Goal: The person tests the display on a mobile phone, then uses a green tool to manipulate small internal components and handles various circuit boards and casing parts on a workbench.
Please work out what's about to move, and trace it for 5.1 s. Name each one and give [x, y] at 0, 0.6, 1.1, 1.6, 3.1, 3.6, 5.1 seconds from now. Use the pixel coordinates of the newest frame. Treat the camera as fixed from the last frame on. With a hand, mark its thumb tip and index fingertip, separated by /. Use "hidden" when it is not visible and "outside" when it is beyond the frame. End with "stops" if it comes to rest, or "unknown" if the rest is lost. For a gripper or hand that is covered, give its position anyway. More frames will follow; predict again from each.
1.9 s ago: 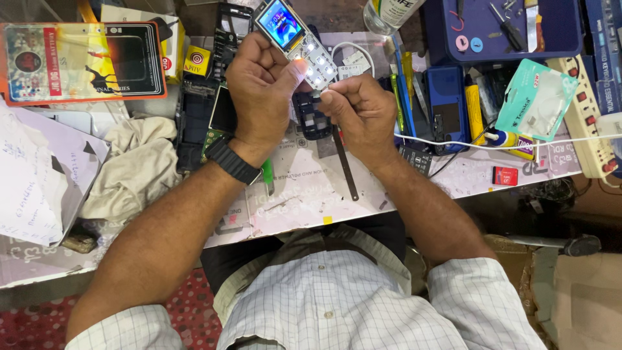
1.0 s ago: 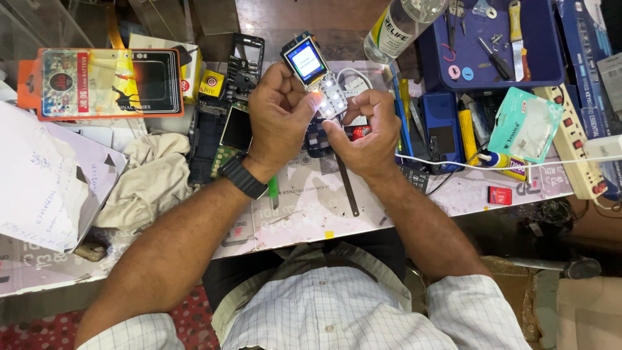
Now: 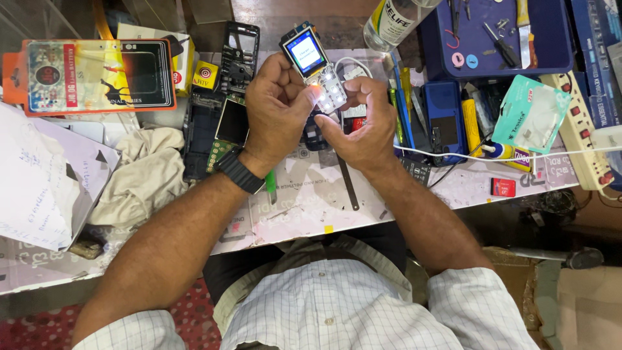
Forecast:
right hand: [319, 117]/[351, 84] [318, 117]/[349, 83] [320, 116]/[352, 82] [319, 112]/[352, 79] [322, 111]/[336, 113] stops

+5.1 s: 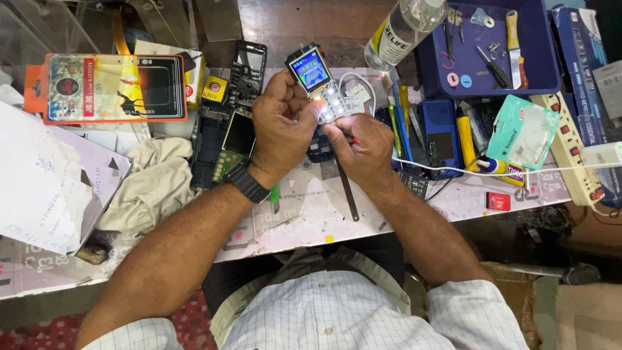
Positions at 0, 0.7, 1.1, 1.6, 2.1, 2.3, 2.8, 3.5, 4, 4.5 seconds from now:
bare phone circuit board with display and white keypad: [317, 85] [318, 84] [318, 84] [319, 85] [317, 84] [318, 84] [320, 85] [318, 86] [318, 86] [305, 77]
left hand: [319, 101]/[310, 76] [319, 101]/[312, 77] [318, 101]/[311, 76] [318, 103]/[311, 76] [318, 102]/[310, 79] [319, 102]/[312, 77] [319, 102]/[311, 80] [318, 104]/[310, 79] [318, 103]/[310, 78] [309, 93]/[300, 75]
right hand: [324, 128]/[338, 129] [325, 128]/[338, 130] [325, 127]/[338, 129] [323, 131]/[341, 130] [327, 129]/[344, 127] [327, 128]/[344, 126] [330, 123]/[350, 118] [329, 125]/[350, 119] [328, 126]/[348, 119] [322, 134]/[339, 124]

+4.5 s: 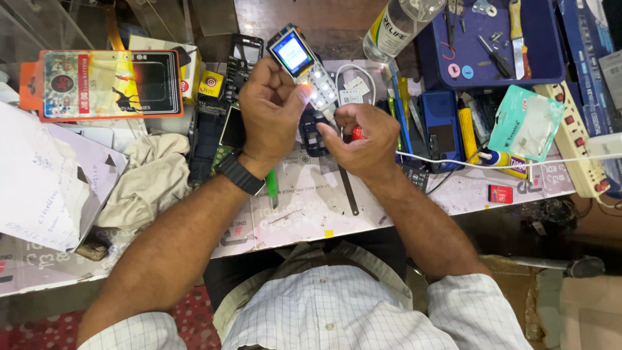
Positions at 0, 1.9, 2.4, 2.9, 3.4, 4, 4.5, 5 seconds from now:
bare phone circuit board with display and white keypad: [303, 68] [299, 72] [305, 72] [307, 68] [321, 111] [322, 118] [326, 118] [311, 109]
white charging cable: [420, 158] [457, 168] [451, 162] [447, 158] [453, 171] stops
left hand: [307, 85]/[298, 67] [307, 86]/[294, 74] [318, 89]/[302, 78] [312, 82]/[303, 69] [325, 124]/[326, 110] [343, 136]/[323, 118] [342, 132]/[321, 116] [333, 117]/[320, 106]
right hand: [322, 127]/[339, 116] [366, 110]/[375, 108] unknown

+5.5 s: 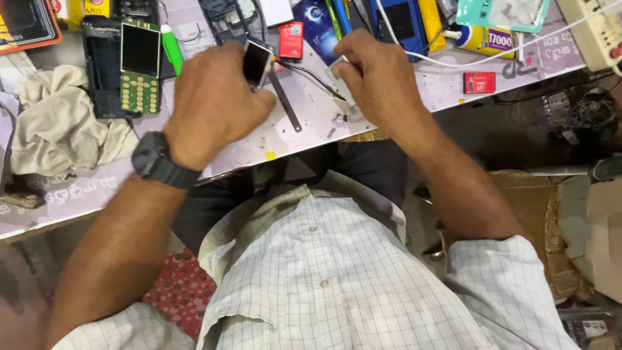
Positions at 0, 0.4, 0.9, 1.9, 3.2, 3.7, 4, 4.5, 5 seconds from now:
bare phone circuit board with display and white keypad: [254, 70] [260, 84] [264, 99] [257, 111] [269, 132] [269, 132] [269, 132] [273, 113] [275, 106]
dark blue phone inner casing: [227, 17] [227, 17] [227, 17] [194, 23] [205, 84] [220, 83] stops
left hand: [261, 89]/[242, 69] [263, 110]/[239, 87] [270, 128]/[231, 77] [259, 118]/[238, 106] [208, 41]/[216, 51] [222, 42]/[234, 49] unknown
right hand: [335, 64]/[342, 43] [335, 75]/[343, 53] [318, 95]/[326, 72] [229, 56]/[254, 18] unknown

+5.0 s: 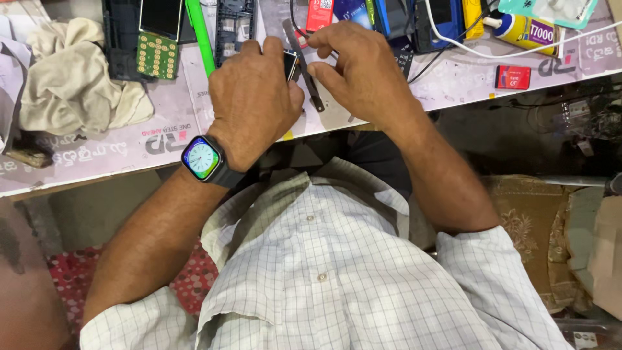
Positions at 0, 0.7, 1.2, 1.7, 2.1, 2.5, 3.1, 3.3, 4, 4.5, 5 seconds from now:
bare phone circuit board with display and white keypad: [291, 70] [285, 56] [271, 18] outside outside outside outside outside outside stops
left hand: [289, 84]/[272, 62] [295, 69]/[272, 37] [281, 2]/[272, 1] outside outside outside outside outside outside outside outside
right hand: [312, 69]/[313, 40] [292, 30]/[285, 18] outside outside outside outside outside outside outside outside outside

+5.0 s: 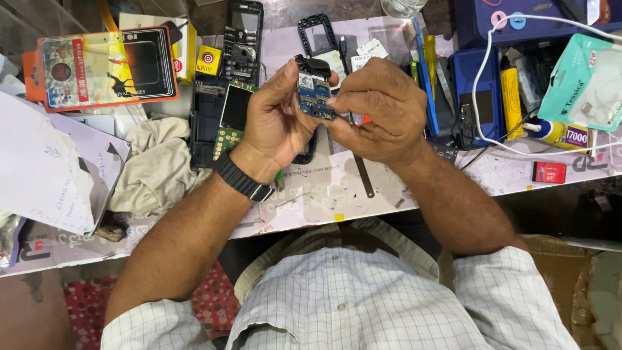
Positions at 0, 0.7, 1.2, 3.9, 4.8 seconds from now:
bare phone circuit board with display and white keypad: [315, 89] [316, 90] [314, 91] [259, 80] [297, 91]
green craft knife tool: [280, 178] [280, 178] [280, 178] [289, 144] [442, 95]
left hand: [288, 62]/[315, 70] [289, 64]/[315, 73] [287, 63]/[316, 72] [257, 59]/[271, 78] [322, 89]/[306, 80]
right hand: [325, 114]/[334, 101] [324, 115]/[334, 102] [323, 114]/[334, 102] [302, 170]/[301, 121] [388, 107]/[392, 87]

